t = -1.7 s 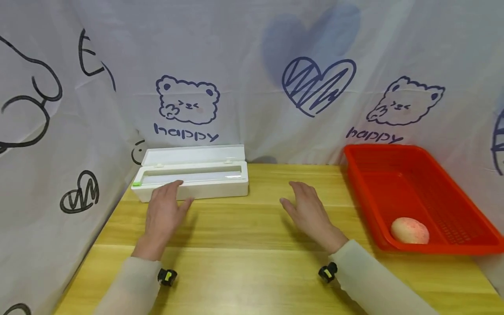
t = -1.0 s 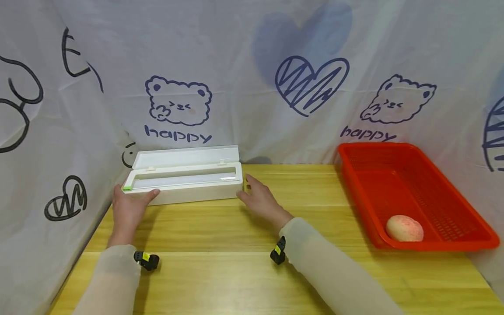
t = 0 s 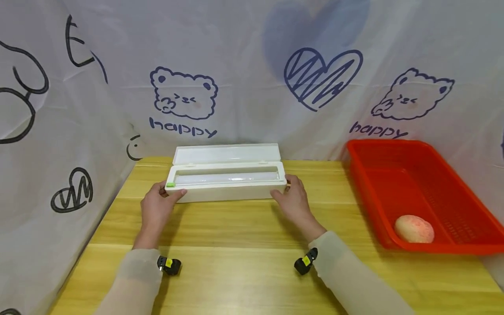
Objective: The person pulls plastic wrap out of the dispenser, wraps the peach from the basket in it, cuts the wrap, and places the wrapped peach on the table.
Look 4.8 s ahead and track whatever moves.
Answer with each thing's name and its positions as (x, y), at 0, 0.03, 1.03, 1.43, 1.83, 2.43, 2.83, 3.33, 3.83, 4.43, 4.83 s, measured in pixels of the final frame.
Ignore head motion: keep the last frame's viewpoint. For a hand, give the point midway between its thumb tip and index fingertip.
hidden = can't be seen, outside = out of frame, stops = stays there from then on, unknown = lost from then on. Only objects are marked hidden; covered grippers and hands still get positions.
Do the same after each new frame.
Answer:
white plastic wrap dispenser: (226, 176) (228, 176) (274, 172) stops
left hand: (179, 184) (181, 184) (222, 177) (223, 175) (225, 173) (223, 170) (224, 168) (217, 164) stops
right hand: (276, 182) (278, 182) (321, 178) (321, 177) (321, 177) (321, 176) (317, 171) (319, 168) (314, 171) stops

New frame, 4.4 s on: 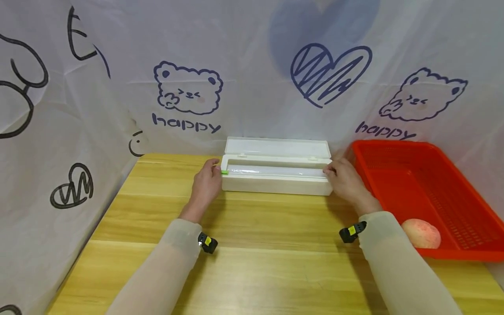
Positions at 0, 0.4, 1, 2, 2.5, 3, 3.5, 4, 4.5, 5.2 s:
clear plastic wrap sheet: hidden hidden hidden (279, 172) (278, 170) (277, 171) (272, 170) (267, 169) (274, 167) (278, 164)
left hand: (218, 162) (219, 162) (232, 168) (228, 169) (229, 164) (228, 162) (228, 164) (227, 165) (227, 165) (230, 160)
right hand: (321, 170) (320, 173) (321, 170) (322, 169) (324, 166) (315, 170) (287, 171) (279, 169) (306, 169) (323, 165)

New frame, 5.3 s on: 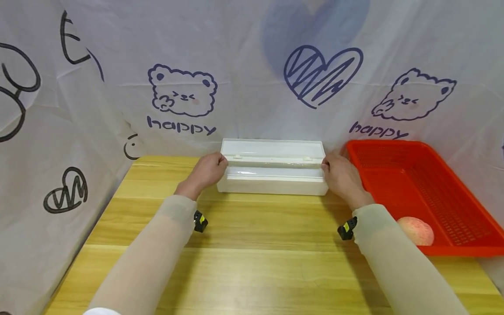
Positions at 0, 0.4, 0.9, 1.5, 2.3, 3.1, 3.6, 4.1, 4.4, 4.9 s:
clear plastic wrap sheet: (273, 164) (274, 165) (277, 161) (276, 163) (277, 155) (282, 141) (285, 137) (289, 137) (292, 139) (295, 179)
left hand: (225, 164) (228, 166) (230, 153) (228, 152) (227, 138) (224, 113) (220, 105) (212, 103) (205, 103) (192, 179)
right hand: (318, 165) (319, 163) (321, 156) (317, 163) (328, 138) (345, 112) (359, 105) (382, 103) (399, 105) (428, 162)

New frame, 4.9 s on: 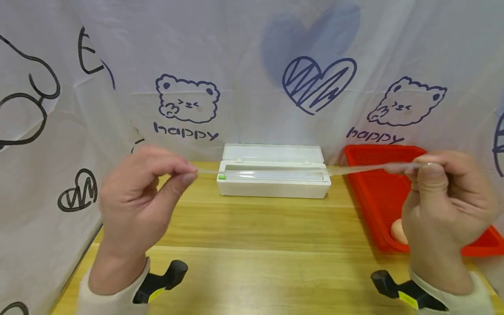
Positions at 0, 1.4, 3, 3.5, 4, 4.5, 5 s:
clear plastic wrap sheet: (287, 173) (276, 249) (275, 257) stops
left hand: (196, 172) outside (209, 309) (230, 250) (234, 251) (233, 257) (232, 263)
right hand: (408, 158) outside outside (312, 248) (311, 238) stops

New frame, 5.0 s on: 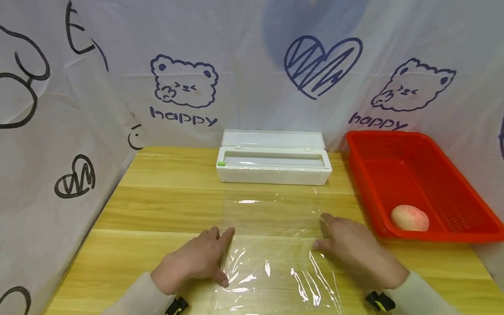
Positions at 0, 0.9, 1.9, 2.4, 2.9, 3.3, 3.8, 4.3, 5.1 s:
peach: (409, 219) (409, 219) (402, 215) (399, 213) (399, 202) (399, 194) (350, 189) (294, 238) (269, 276)
right hand: (312, 228) (348, 192) (393, 202) (395, 213) unknown

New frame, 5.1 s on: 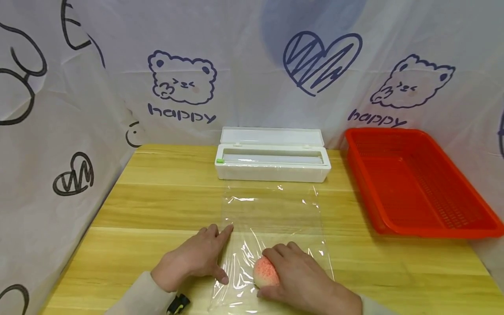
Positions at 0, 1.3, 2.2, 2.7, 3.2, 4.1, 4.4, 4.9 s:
clear plastic wrap sheet: (273, 239) (273, 242) (273, 237) (272, 236) (272, 234) (272, 224) (273, 222) (272, 218)
peach: (268, 273) (275, 278) (275, 278) (275, 278) (279, 280) (273, 253) (273, 250) (269, 248)
left hand: (230, 248) (216, 301) (215, 282) (225, 269) (274, 280) (273, 240) (272, 236) (271, 235)
right hand: (260, 266) (319, 300) (332, 287) (326, 274) (326, 274) (324, 241) (322, 224) (268, 244)

